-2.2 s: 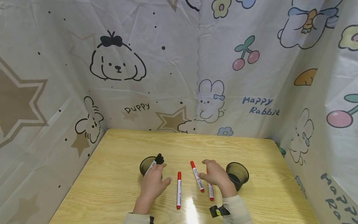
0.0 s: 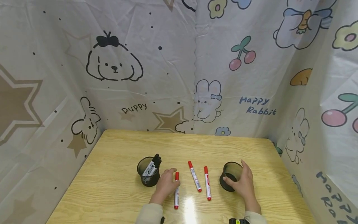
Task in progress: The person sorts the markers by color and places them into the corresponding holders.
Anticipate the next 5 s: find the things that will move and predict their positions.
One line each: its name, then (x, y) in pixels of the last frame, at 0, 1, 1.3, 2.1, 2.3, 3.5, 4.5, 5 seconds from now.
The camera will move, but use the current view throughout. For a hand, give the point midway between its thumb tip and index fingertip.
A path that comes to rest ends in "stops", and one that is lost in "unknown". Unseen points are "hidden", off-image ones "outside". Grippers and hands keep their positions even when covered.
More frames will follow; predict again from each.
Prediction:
red-capped white marker: (177, 190) (177, 190) (177, 190) (177, 190) (177, 190) (186, 182) (190, 181) (196, 174)
left hand: (174, 173) (174, 173) (174, 174) (175, 175) (175, 175) (182, 166) (185, 166) (190, 162)

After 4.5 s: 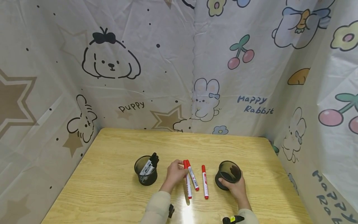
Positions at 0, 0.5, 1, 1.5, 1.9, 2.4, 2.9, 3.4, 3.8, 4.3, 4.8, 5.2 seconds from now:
red-capped white marker: (187, 180) (193, 172) (199, 169) (204, 164) (207, 160) (212, 162) (216, 163) (219, 164) (220, 166) (222, 169) (223, 171) (224, 171)
left hand: (182, 165) (188, 161) (191, 160) (195, 157) (198, 155) (204, 158) (208, 158) (212, 158) (213, 159) (215, 161) (215, 164) (216, 165)

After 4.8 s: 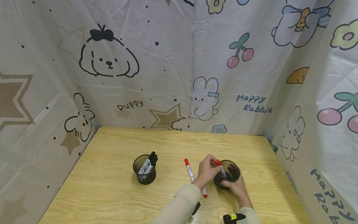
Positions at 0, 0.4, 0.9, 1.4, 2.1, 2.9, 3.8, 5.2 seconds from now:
red-capped white marker: (205, 190) (205, 190) (205, 190) (205, 190) (205, 190) (206, 180) (209, 179) (214, 163)
left hand: (214, 163) (215, 164) (215, 162) (211, 164) (204, 166) (201, 171) (202, 172) (203, 154)

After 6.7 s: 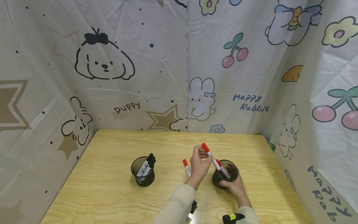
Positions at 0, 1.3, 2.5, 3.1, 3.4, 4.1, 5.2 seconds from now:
red-capped white marker: (211, 157) (218, 166) (222, 171) stops
left hand: (204, 150) (210, 160) (212, 165) (212, 165) (209, 165) (197, 165) (186, 168)

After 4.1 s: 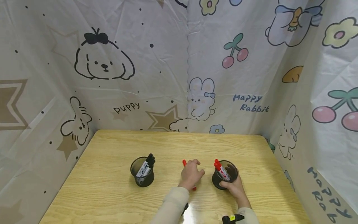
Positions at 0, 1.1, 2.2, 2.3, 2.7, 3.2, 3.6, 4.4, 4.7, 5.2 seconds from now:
red-capped white marker: (189, 174) (187, 175) (191, 173) (192, 172) (195, 169) (197, 165) (201, 162) (205, 159) (208, 158) (211, 161)
left hand: (197, 165) (186, 169) (189, 165) (189, 164) (189, 160) (192, 156) (195, 154) (200, 152) (201, 152) (204, 155)

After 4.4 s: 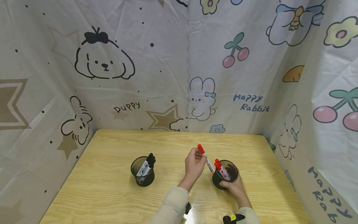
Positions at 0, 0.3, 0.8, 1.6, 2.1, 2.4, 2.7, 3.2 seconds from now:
red-capped white marker: (206, 159) (208, 158) (212, 161) (217, 165) (218, 168) (219, 169) stops
left hand: (200, 151) (201, 151) (204, 155) (209, 158) (211, 160) (212, 161) (213, 163) (212, 166)

